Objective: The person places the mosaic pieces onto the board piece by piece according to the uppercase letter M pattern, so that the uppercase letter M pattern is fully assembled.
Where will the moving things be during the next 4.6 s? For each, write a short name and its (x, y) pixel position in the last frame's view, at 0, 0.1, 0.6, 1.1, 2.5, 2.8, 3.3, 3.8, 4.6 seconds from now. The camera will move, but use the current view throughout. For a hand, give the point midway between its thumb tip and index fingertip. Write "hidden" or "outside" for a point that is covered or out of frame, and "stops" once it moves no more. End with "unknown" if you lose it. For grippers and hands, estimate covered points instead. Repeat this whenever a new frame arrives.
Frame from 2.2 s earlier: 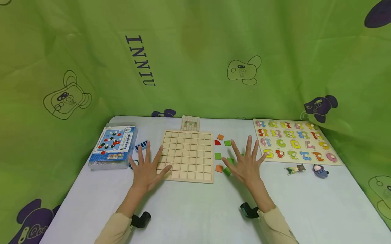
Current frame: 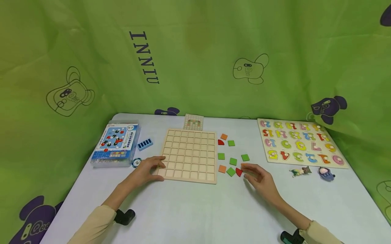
red quarter-circle tile: (239, 172) (239, 172) (237, 178) (238, 178) (218, 156) (209, 151) (193, 146) (181, 144) (177, 145)
right hand: (245, 172) (243, 173) (239, 179) (240, 178) (220, 156) (211, 151) (195, 146) (182, 144) (177, 144)

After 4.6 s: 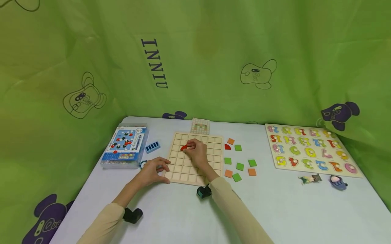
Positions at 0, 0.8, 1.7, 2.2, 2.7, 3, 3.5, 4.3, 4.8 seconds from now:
green square tile: (252, 163) (252, 163) (252, 163) (252, 163) (252, 163) (252, 163) (252, 163) (251, 161) (245, 157)
right hand: (184, 147) (184, 146) (189, 144) (203, 144) (230, 149) (246, 154) (256, 163) (256, 162) (250, 158)

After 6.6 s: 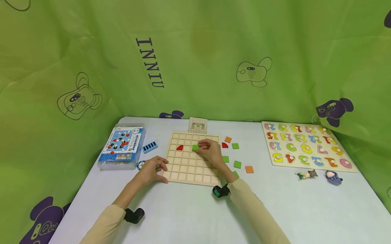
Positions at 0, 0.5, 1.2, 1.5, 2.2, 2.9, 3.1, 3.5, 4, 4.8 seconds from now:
green square tile: (195, 148) (190, 148) (188, 148) stops
right hand: (197, 147) (191, 147) (189, 147) (189, 147) (203, 145) (242, 158) (248, 163) (252, 171) (252, 169) (253, 166)

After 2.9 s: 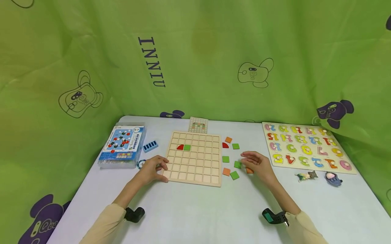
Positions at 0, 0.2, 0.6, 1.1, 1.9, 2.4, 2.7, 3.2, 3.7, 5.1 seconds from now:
orange square tile: (249, 170) (249, 170) (249, 170) (249, 169) (249, 165) (237, 159) (229, 156) (214, 151) (202, 148) (194, 148)
right hand: (242, 158) (248, 163) (252, 171) (252, 170) (253, 167) (241, 160) (232, 156) (216, 151) (204, 147) (196, 147)

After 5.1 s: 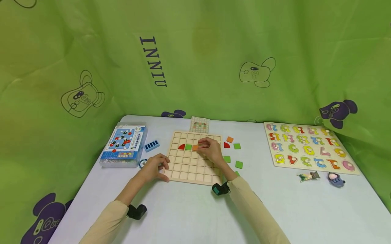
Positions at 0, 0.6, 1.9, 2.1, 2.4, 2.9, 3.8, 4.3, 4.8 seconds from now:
green square tile: (237, 146) (237, 146) (237, 146) (237, 146) (239, 145) (238, 146) (221, 148) (208, 148) (206, 148)
right hand: (197, 147) (211, 144) (240, 147) (240, 146) (243, 145) (243, 146) (225, 149) (211, 148) (208, 148)

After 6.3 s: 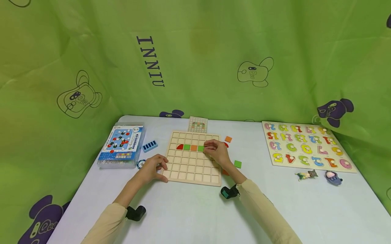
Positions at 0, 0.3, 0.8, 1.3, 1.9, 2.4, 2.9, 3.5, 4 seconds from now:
red quarter-circle tile: (226, 144) (226, 144) (226, 144) (225, 145) (225, 145) (225, 145) (221, 146) (212, 148) (209, 148)
right hand: (204, 148) (206, 147) (223, 147) (227, 146) (226, 146) (226, 146) (222, 146) (213, 149) (210, 149)

